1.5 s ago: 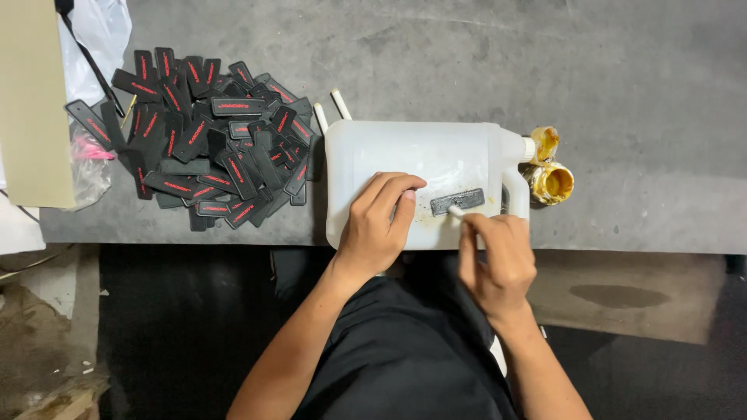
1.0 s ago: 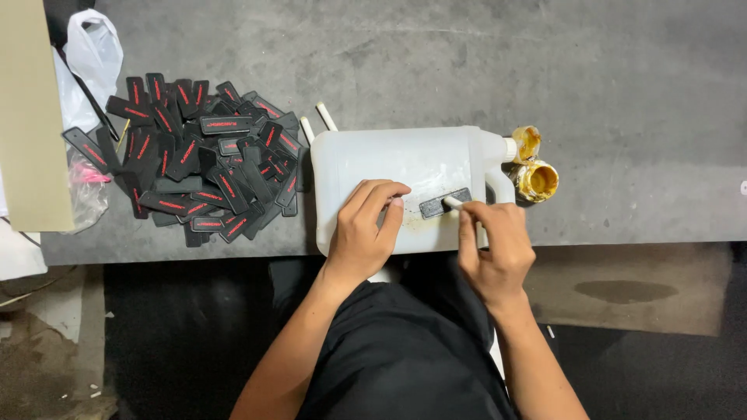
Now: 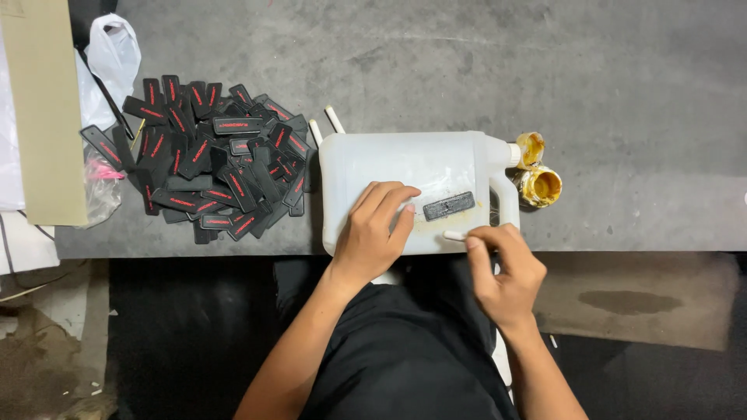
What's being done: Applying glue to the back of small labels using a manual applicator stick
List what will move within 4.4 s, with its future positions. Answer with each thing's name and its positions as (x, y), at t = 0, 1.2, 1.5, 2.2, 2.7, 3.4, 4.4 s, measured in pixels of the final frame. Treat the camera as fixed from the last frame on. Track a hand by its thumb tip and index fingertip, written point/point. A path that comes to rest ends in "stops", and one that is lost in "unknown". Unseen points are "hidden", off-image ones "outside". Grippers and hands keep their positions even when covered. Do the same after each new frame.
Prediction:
white glue applicator stick: (455, 236) (491, 202) (494, 202) (510, 169) (490, 148) outside outside
black rectangular label: (448, 205) (449, 206) (449, 206) (460, 186) (455, 160) outside outside
left hand: (408, 201)/(418, 193) (430, 217)/(428, 204) (427, 216)/(426, 202) (429, 183)/(439, 175) (434, 142)/(442, 126) outside outside
right hand: (474, 234)/(469, 235) (517, 205)/(512, 199) (521, 205)/(513, 199) (532, 173)/(524, 164) (508, 144)/(497, 141) outside outside

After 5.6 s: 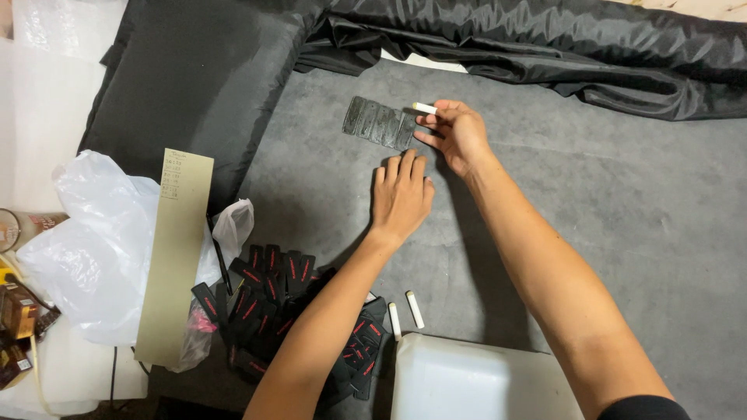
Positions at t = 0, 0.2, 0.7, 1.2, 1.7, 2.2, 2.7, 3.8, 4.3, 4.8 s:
white glue applicator stick: (425, 107) (420, 106) (443, 135) (499, 383) outside outside outside outside stops
stack of black labels: hidden hidden hidden hidden hidden hidden hidden (325, 308) (310, 287) outside
left hand: (427, 179)/(423, 161) (426, 178)/(423, 161) (424, 179)/(423, 165) (451, 351)/(488, 315) (325, 414)/(329, 388) (312, 322)/(306, 309) (322, 309)/(324, 293) (327, 322)/(329, 301) (309, 300)/(311, 282) outside/(409, 401)
right hand: (439, 110)/(436, 105) (435, 107)/(432, 102) (457, 140)/(454, 134) (510, 371)/(499, 363) outside outside outside outside outside outside

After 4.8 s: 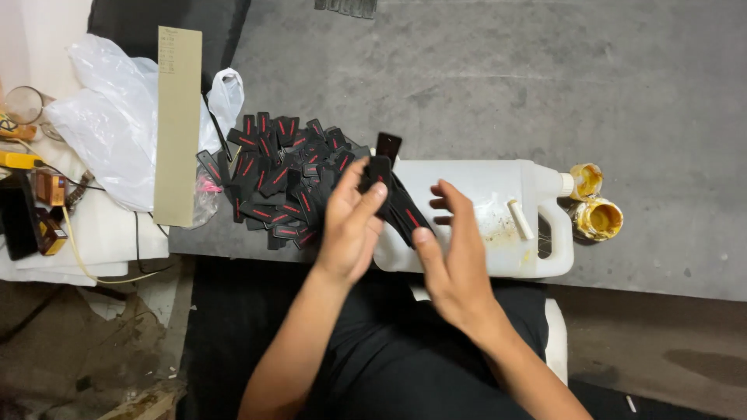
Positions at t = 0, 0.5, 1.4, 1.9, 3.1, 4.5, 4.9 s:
stack of black labels: (391, 196) (404, 230) (446, 314) (445, 323) (441, 300) (435, 300) (436, 265)
left hand: (378, 187)/(376, 161) (407, 240)/(422, 228) (445, 279)/(464, 290) (457, 284)/(471, 287) (437, 269)/(457, 261) (437, 270)/(452, 268) (434, 248)/(459, 241)
right hand: (427, 230)/(444, 187) (401, 275)/(444, 218) (448, 243)/(431, 226) (512, 219)/(498, 205) (454, 271)/(457, 228) (494, 277)/(486, 283) (453, 263)/(478, 247)

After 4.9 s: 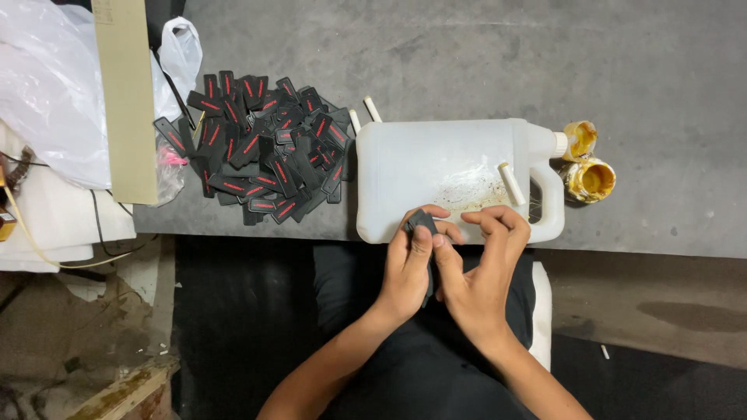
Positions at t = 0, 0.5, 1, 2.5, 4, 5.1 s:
white glue applicator stick: (511, 183) (511, 183) (511, 183) (511, 183) (511, 183) (601, 204)
stack of black labels: (423, 239) (440, 197) (426, 179) (423, 164) (442, 152) (441, 151)
left hand: (421, 221)/(447, 212) (459, 181)/(452, 165) (433, 161)/(427, 147) (412, 176)/(424, 146) (429, 167)/(452, 133) (484, 217)/(484, 195)
right hand: (441, 237)/(467, 218) (496, 201)/(483, 168) (431, 206)/(470, 153) (435, 182)/(432, 136) (532, 187)/(535, 170) (601, 218)/(611, 205)

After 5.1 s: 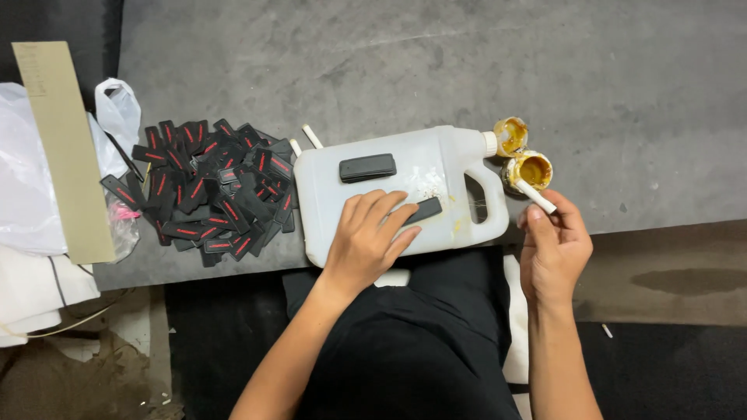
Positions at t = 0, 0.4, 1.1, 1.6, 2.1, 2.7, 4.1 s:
white glue applicator stick: (536, 196) (556, 175) (542, 171) (592, 162) (638, 198) (416, 219) (429, 198)
left hand: (418, 227)/(415, 206) (411, 223)/(409, 214) (409, 221)/(406, 215) (403, 222)/(403, 215) (403, 228)/(400, 219) (395, 222)/(391, 225) (393, 224)/(393, 218)
right hand: (538, 209)/(546, 195) (557, 178)/(564, 170) (537, 168)/(546, 168) (616, 162)/(607, 163) (671, 200)/(664, 200) (422, 225)/(421, 220) (435, 203)/(435, 201)

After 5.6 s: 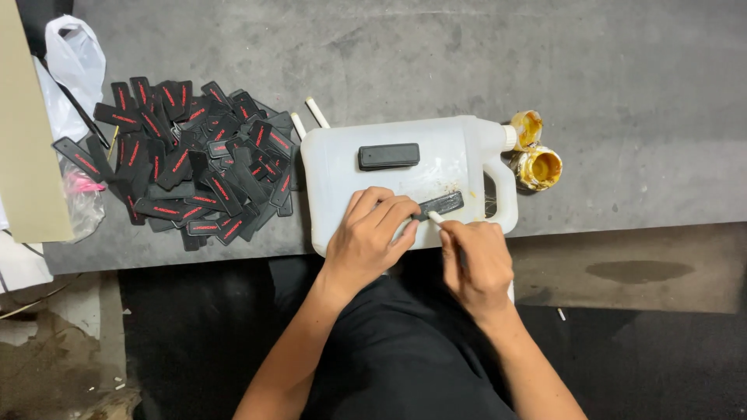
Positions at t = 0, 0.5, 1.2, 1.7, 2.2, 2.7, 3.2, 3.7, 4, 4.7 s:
white glue applicator stick: (438, 218) (458, 211) (465, 197) (465, 206) (464, 204) (447, 218) (463, 204) (430, 206) (467, 201) (556, 172)
right hand: (448, 224)/(444, 223) (461, 221)/(458, 220) (474, 201)/(471, 200) (478, 211)/(472, 211) (473, 211)/(467, 212) (454, 222)/(451, 222) (473, 206)/(471, 206) (440, 209)/(436, 209) (475, 206)/(474, 206) (566, 169)/(570, 169)

